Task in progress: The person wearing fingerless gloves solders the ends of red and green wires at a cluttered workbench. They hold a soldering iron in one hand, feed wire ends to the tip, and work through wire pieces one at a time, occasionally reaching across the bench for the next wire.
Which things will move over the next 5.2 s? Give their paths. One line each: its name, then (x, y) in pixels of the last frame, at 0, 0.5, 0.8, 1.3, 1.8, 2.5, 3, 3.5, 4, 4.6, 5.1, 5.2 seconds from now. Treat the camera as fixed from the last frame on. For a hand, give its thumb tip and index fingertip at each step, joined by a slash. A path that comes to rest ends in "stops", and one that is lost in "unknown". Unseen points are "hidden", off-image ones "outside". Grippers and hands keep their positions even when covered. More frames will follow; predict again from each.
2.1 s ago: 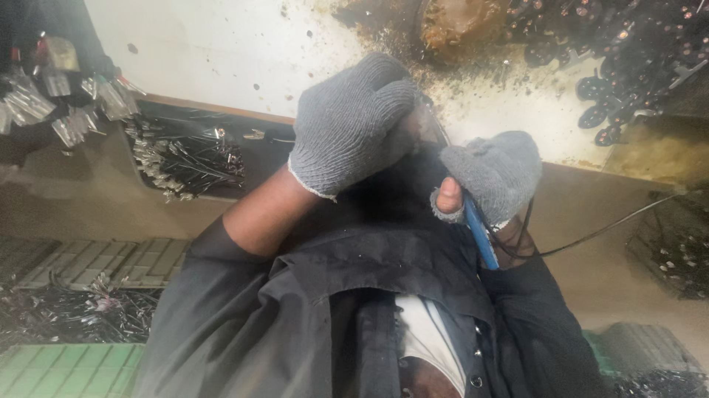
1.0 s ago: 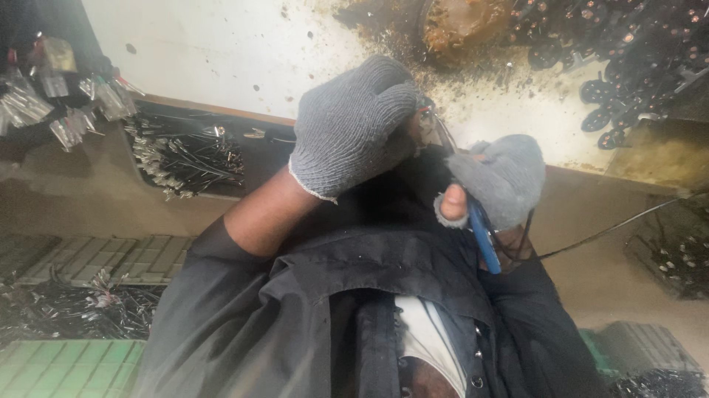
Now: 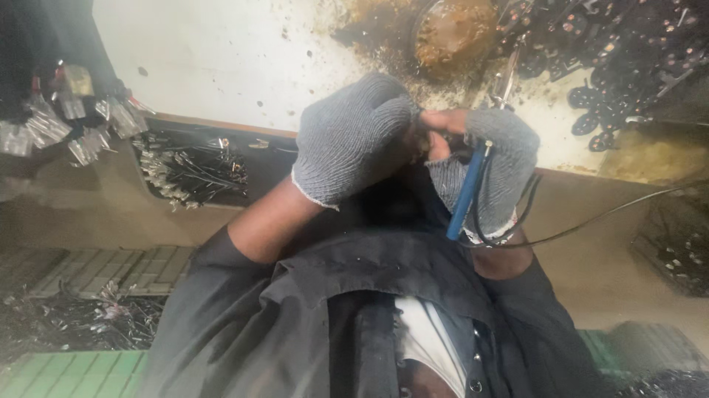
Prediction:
blue-handled soldering iron: (484, 149) (511, 150) (480, 152) (471, 145) (571, 119) (497, 161) (499, 179) (527, 128) (450, 187) (446, 185) (437, 171) (435, 169)
black cable with red and green wires: (417, 130) (412, 123) (416, 126) (352, 135) hidden hidden hidden hidden hidden hidden hidden hidden
left hand: (416, 131)/(400, 122) (403, 119)/(400, 117) (407, 119)/(400, 117) (306, 175)/(313, 150) unknown
right hand: (433, 134)/(437, 122) (463, 125)/(468, 110) (426, 126)/(430, 113) (425, 128)/(431, 110) (511, 90)/(547, 80) (439, 146)/(455, 138) (434, 159)/(447, 146) (469, 112)/(474, 102) (432, 173)/(441, 188) (420, 177)/(435, 173) (411, 174)/(422, 166) (414, 173)/(415, 162)

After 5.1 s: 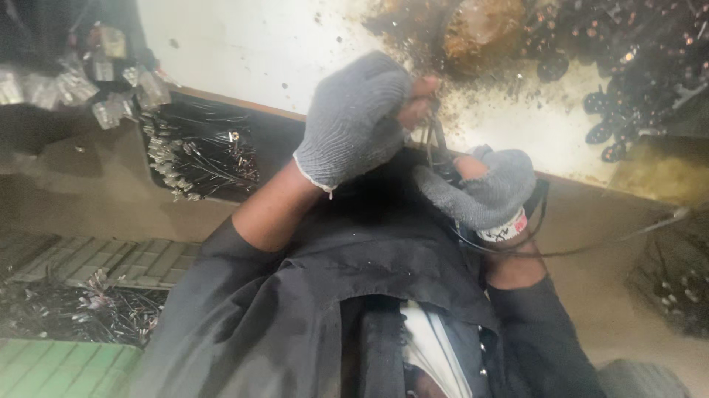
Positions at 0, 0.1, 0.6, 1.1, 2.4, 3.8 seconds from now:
blue-handled soldering iron: (450, 177) (449, 174) (472, 188) (492, 183) (472, 177) (527, 179)
small black round contact disc: hidden hidden (432, 108) (435, 104) (431, 91) (417, 86)
left hand: (433, 106)/(426, 94) (432, 110)/(432, 95) (422, 117)/(420, 101) (426, 116)/(423, 107) (423, 89)/(425, 73) (423, 94)/(411, 72)
right hand: (424, 178)/(436, 170) (428, 177)/(430, 166) (445, 183)/(456, 170) (469, 176)/(471, 164) (449, 168)/(456, 158) (481, 162)/(483, 147)

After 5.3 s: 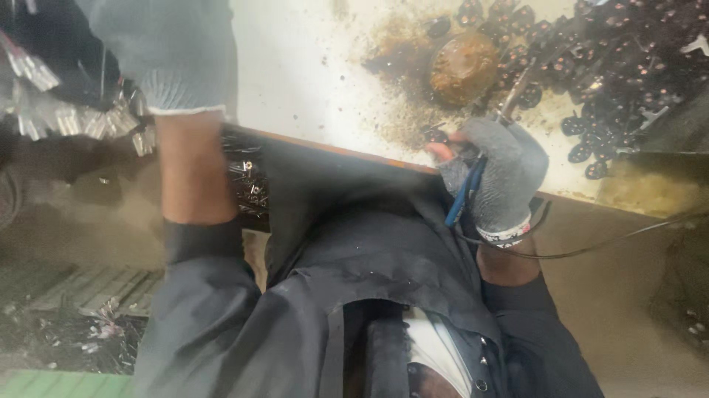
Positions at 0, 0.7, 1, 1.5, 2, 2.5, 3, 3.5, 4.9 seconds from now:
blue-handled soldering iron: (483, 157) (526, 168) (525, 168) (516, 175) (520, 174) (516, 176) (514, 182) (517, 176) (479, 178)
black cable with red and green wires: hidden (431, 167) (420, 177) (413, 188) (437, 175) (427, 183) (416, 173) (413, 166) (387, 105)
left hand: outside (407, 180)/(402, 169) (387, 196)/(388, 183) (391, 202)/(409, 183) (423, 186)/(418, 174) (415, 181)/(422, 176) (430, 181)/(420, 164) (429, 176)/(424, 162) (408, 106)/(397, 101)
right hand: (429, 145)/(460, 134) (453, 174)/(463, 168) (460, 171)/(465, 163) (462, 176)/(456, 171) (483, 165)/(458, 164) (467, 173)/(455, 166) (444, 179)/(451, 176) (444, 175)/(452, 171) (431, 151)/(452, 146)

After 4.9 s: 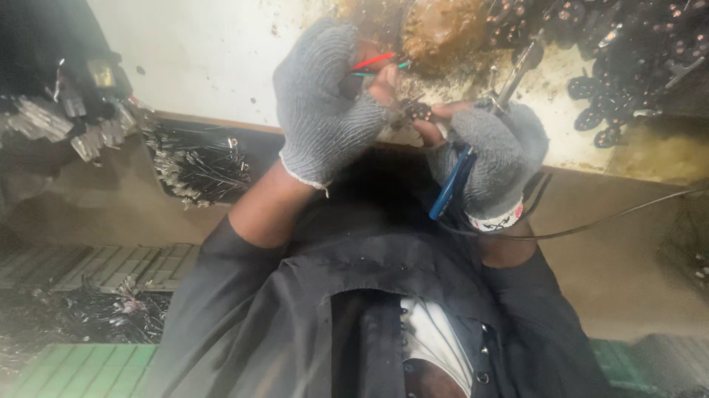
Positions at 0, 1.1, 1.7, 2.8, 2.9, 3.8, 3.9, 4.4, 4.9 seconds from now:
blue-handled soldering iron: (473, 146) (469, 195) (465, 201) (466, 201) (466, 201) (522, 149) (507, 141) (491, 157) (485, 125)
black cable with red and green wires: (361, 69) (409, 133) (414, 134) (417, 135) (418, 134) (412, 126) (413, 128) (415, 134) (408, 131)
left hand: (386, 67)/(372, 62) (398, 138)/(400, 121) (411, 140)/(402, 127) (415, 149)/(414, 123) (413, 139)/(405, 125) (406, 128)/(396, 122) (408, 127)/(397, 123) (402, 147)/(397, 131) (402, 142)/(394, 131)
right hand: (419, 118)/(442, 111) (435, 185)/(447, 167) (436, 186)/(440, 170) (442, 190)/(450, 175) (442, 191)/(447, 176) (505, 183)/(469, 158) (473, 152)/(470, 119) (430, 134)/(432, 117) (411, 133)/(434, 123)

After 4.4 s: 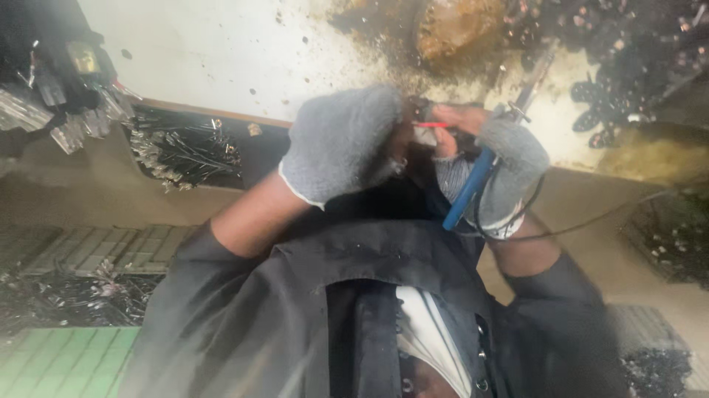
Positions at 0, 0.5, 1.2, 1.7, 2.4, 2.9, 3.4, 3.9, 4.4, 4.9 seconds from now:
blue-handled soldering iron: (492, 150) (486, 116) (478, 113) (480, 114) (517, 118) (504, 117) (503, 119) (497, 146) (459, 140) (455, 143)
black cable with red and green wires: (415, 124) (408, 120) (404, 117) (391, 122) outside (369, 3) outside (404, 157) (402, 110) (408, 107)
small black round contact disc: (421, 108) (421, 108) (421, 108) (421, 96) outside (445, 20) (455, 84) (465, 145) (432, 125) (437, 124)
left hand: (401, 136)/(398, 120) (401, 131)/(393, 119) (389, 120)/(389, 112) (394, 128)/(391, 116) (390, 10)/(376, 4) (401, 9)/(384, 8) (402, 1)/(385, 4) (415, 173)/(406, 170) (400, 114)/(386, 112) (404, 109)/(395, 104)
right hand: (431, 124)/(434, 107) (412, 122)/(435, 112) (414, 115)/(427, 118) (413, 123)/(428, 119) (454, 98)/(464, 100) (452, 93)/(459, 94) (455, 90)/(458, 92) (427, 129)/(449, 109) (412, 115)/(431, 100) (412, 121)/(428, 104)

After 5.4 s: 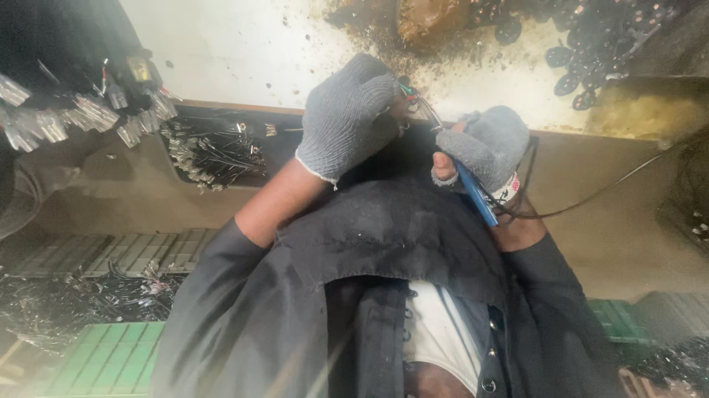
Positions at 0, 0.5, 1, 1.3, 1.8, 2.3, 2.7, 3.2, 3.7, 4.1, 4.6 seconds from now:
blue-handled soldering iron: (459, 164) (445, 168) (444, 162) (446, 162) (443, 163) (454, 161) (468, 141) (465, 109) (492, 110) (480, 116) (462, 125)
left hand: (395, 111)/(393, 106) (407, 106)/(395, 102) (406, 104)/(396, 99) (400, 106)/(401, 98) (401, 105)/(397, 101) (403, 105)/(397, 98) (404, 95)/(393, 97) (400, 99)/(393, 99) (405, 92)/(394, 96) (405, 98)/(393, 96) (400, 97)/(395, 95)
right hand: (427, 154)/(439, 142) (435, 150)/(436, 154) (425, 153)/(432, 156) (429, 157)/(428, 142) (425, 163)/(423, 158) (424, 160)/(431, 149) (431, 143)/(444, 132) (421, 103)/(427, 90) (428, 99)/(433, 91) (422, 102)/(425, 88) (416, 105)/(415, 91)

